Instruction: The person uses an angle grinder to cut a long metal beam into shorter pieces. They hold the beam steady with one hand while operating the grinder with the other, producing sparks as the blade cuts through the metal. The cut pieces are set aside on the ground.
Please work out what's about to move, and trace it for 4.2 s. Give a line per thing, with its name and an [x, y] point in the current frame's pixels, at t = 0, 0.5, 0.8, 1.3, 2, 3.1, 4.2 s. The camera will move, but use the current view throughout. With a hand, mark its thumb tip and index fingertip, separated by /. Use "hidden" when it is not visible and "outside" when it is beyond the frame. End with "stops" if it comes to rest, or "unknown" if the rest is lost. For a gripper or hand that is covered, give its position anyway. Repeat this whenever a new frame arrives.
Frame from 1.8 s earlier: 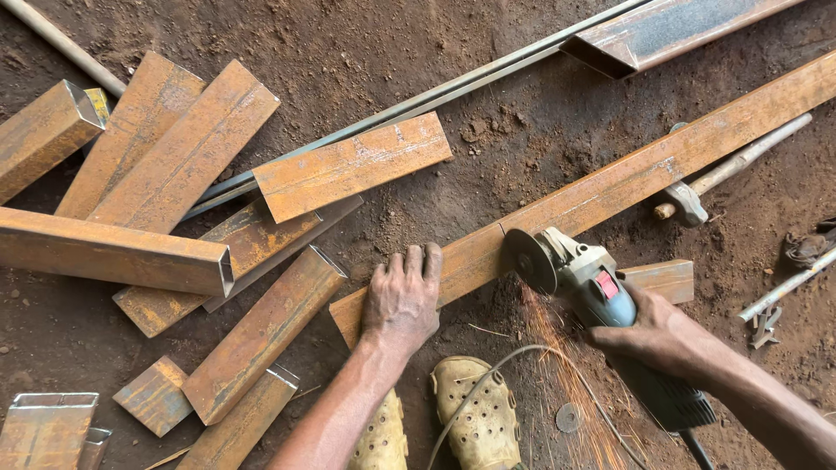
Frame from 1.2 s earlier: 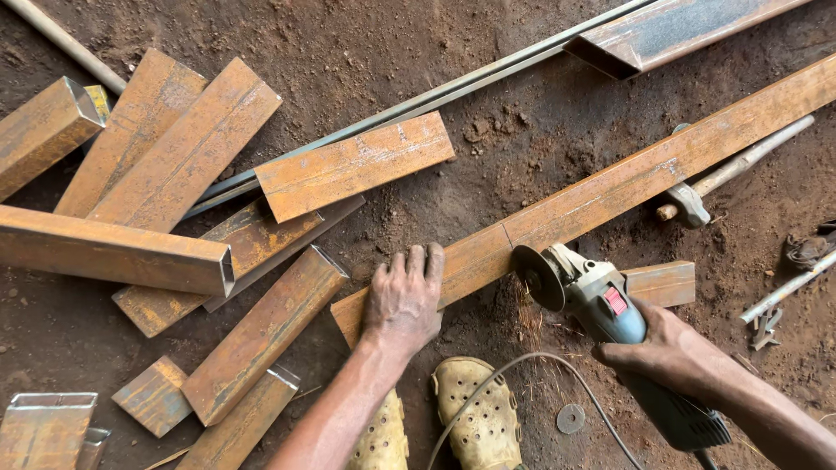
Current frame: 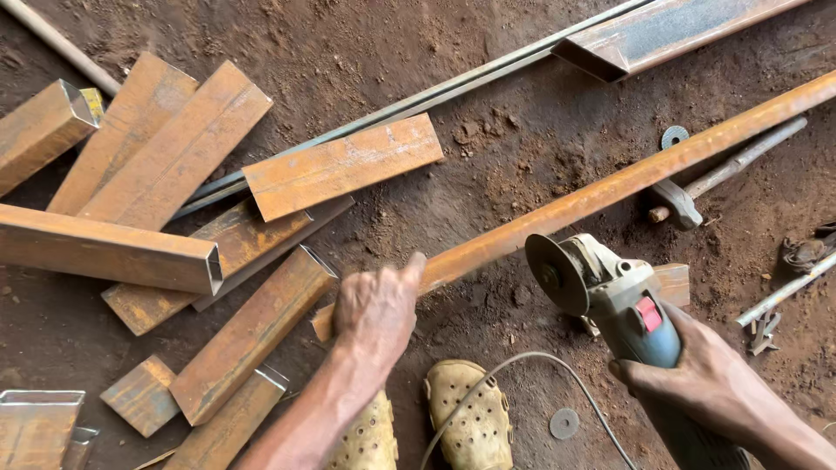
angle grinder: [639, 337] [627, 330] [627, 327] [625, 320] [622, 320] [615, 311] [640, 324]
long rusty steel beam: [594, 197] [586, 204] [584, 206] [589, 205] [588, 204] [587, 204] [579, 208]
left hand: [391, 276]/[403, 261] [396, 276]/[407, 261] [401, 280]/[413, 258] [402, 281]/[412, 263] [403, 285]/[416, 260] [417, 310]/[419, 260] [416, 331]/[403, 265]
right hand: [622, 368]/[637, 308] [610, 359]/[629, 307] [613, 357]/[626, 312] [611, 351]/[626, 316] [607, 350]/[621, 317] [603, 340]/[617, 300] [618, 356]/[634, 333]

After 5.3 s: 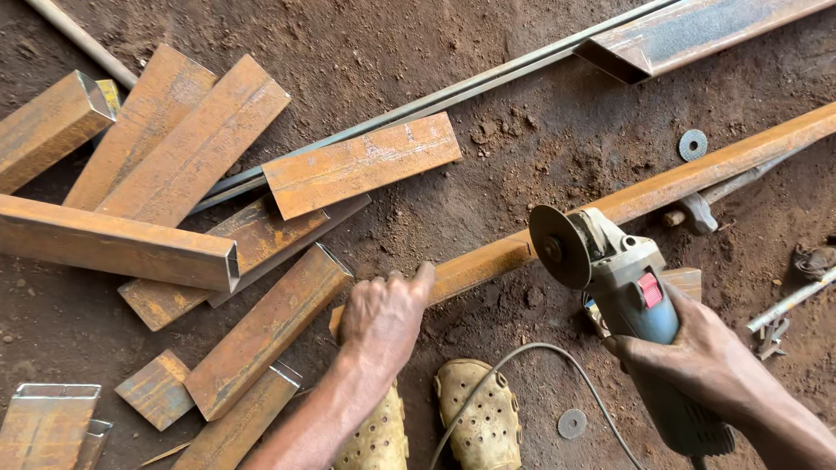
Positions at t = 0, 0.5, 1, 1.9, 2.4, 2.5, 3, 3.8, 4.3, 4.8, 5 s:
angle grinder: [637, 317] [634, 317] [631, 314] [633, 334] [630, 339] [629, 339] [667, 346] [621, 353] [619, 345] [618, 339] [617, 337]
left hand: [395, 282]/[412, 259] [399, 283]/[415, 259] [397, 283]/[410, 263] [397, 290]/[413, 264] [393, 290]/[407, 270] [395, 288]/[410, 265] [417, 332]/[416, 284] [403, 302]/[420, 251] [409, 305]/[421, 250] stops
right hand: [623, 349]/[633, 307] [619, 349]/[631, 308] [621, 343]/[637, 301] [612, 364]/[630, 329] [603, 362]/[625, 329] [605, 364]/[624, 325] [647, 383]/[655, 357] [603, 381]/[620, 326] [597, 368]/[619, 333] [599, 364]/[618, 330] [595, 360]/[617, 328]

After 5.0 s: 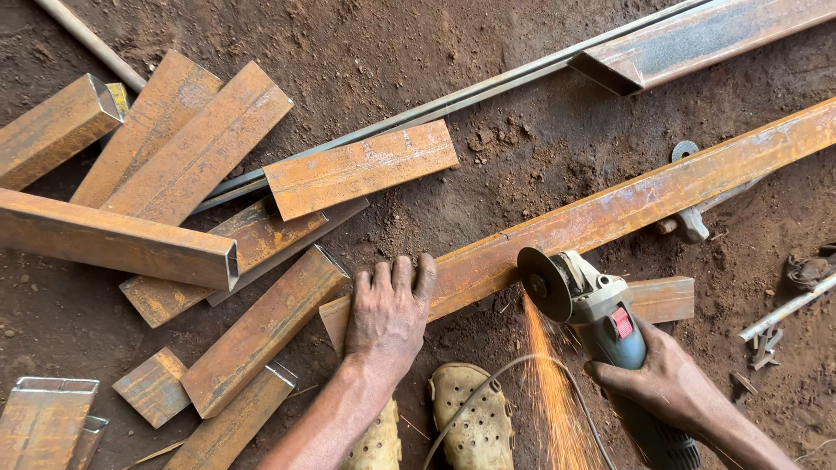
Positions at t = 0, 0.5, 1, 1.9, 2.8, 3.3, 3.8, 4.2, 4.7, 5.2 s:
angle grinder: [611, 343] [611, 343] [609, 341] [606, 335] [604, 334] [602, 332] [600, 329] [600, 325] [629, 332] [786, 331]
long rusty steel beam: [588, 222] [588, 223] [588, 221] [589, 221] [587, 222] [586, 222] [587, 222] [589, 221] [568, 230] [568, 230]
short rusty steel tube piece: hidden hidden hidden hidden hidden hidden hidden hidden [395, 318] [594, 222]
left hand: [407, 311]/[420, 253] [407, 309]/[420, 253] [410, 305]/[421, 253] [404, 308]/[419, 251] [407, 307]/[420, 254] [406, 305]/[420, 254] [402, 304]/[420, 254] [401, 304]/[420, 254] [377, 347]/[377, 271] [548, 252]/[579, 195]
right hand: [589, 366]/[611, 335] [588, 367]/[610, 336] [589, 367]/[611, 336] [587, 360]/[604, 331] [587, 359]/[604, 330] [586, 359]/[603, 329] [582, 356]/[599, 327] [584, 353]/[600, 322] [613, 365]/[616, 346] [765, 350]/[746, 330]

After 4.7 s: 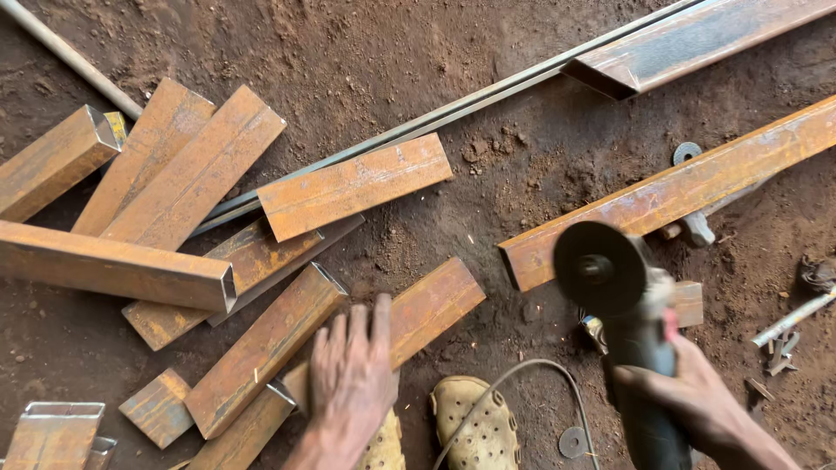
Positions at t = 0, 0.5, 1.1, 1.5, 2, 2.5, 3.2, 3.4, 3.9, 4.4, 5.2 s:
angle grinder: [636, 339] [800, 337] [780, 403] [717, 305] [703, 271] [693, 268] [697, 249] [720, 273] [657, 341] [620, 338] [604, 288]
short rusty steel tube piece: [396, 332] [594, 230] [555, 248] [454, 286] [482, 262] [496, 259] [489, 262] [472, 269] [424, 278] [412, 284] [412, 288]
left hand: [378, 360]/[376, 285] [549, 261]/[578, 202] [513, 294]/[555, 211] [409, 330]/[442, 253] [470, 271]/[467, 239] [481, 271]/[480, 231] [477, 267]/[472, 241] [459, 286]/[461, 252] [439, 324]/[437, 242] [424, 328]/[421, 253] [430, 326]/[421, 244]
right hand: [619, 375]/[623, 354] [778, 358]/[759, 335] [776, 338]/[747, 326] [718, 302]/[692, 296] [684, 257]/[672, 262] [676, 247]/[663, 278] [664, 255]/[668, 280] [694, 303]/[694, 306] [637, 363]/[638, 314] [604, 357]/[606, 310] [593, 304]/[590, 260]

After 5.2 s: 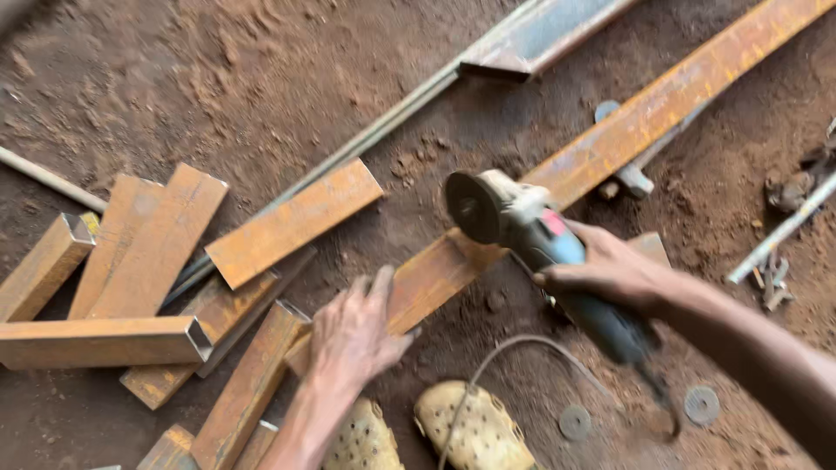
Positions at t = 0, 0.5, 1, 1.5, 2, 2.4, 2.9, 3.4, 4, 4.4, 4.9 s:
angle grinder: [555, 258] [623, 233] [631, 210] [617, 211] [626, 203] [617, 277] [610, 304] [607, 303] [596, 289] [586, 276] [576, 263]
long rusty steel beam: [594, 154] [594, 154] [594, 154] [594, 154] [594, 154] [594, 154] [545, 188] [541, 191] [546, 188] stops
short rusty steel tube piece: [389, 302] [236, 219] stops
left hand: [407, 333]/[380, 259] [288, 438]/[252, 441] outside outside [353, 456]/[340, 451] [370, 384]/[325, 321] [413, 325]/[380, 274] stops
right hand: [541, 276]/[542, 235] [614, 258]/[619, 241] [623, 237]/[626, 227] [609, 235]/[611, 222] [616, 238]/[626, 217] [599, 303]/[602, 255] [595, 338]/[614, 293] [583, 333]/[610, 296] [576, 317]/[602, 281] [566, 305]/[592, 267] [553, 291]/[584, 254]

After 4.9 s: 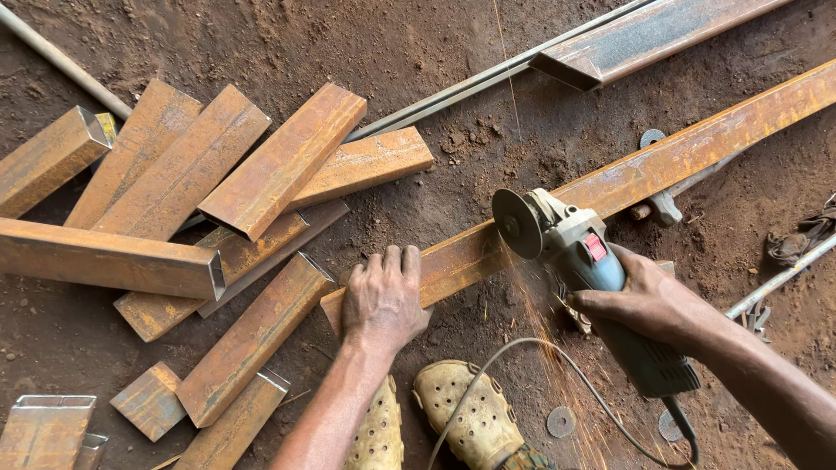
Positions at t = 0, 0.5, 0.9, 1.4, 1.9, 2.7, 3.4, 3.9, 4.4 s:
angle grinder: [593, 275] [604, 305] [599, 298] [599, 297] [597, 300] [609, 313] [604, 302] [598, 296] [594, 293]
left hand: [423, 309]/[403, 248] [417, 308]/[402, 249] [417, 306]/[401, 247] [414, 302]/[402, 244] [425, 310]/[400, 254] [408, 287]/[411, 243] [412, 286]/[412, 242] [414, 290]/[412, 243] [416, 292]/[412, 242]
right hand: [570, 298]/[599, 268] [588, 329]/[607, 300] [579, 323]/[602, 293] [579, 323]/[601, 291] [581, 324]/[599, 287] [589, 338]/[612, 308] [588, 329]/[607, 307] [584, 322]/[603, 296] [579, 316]/[601, 293]

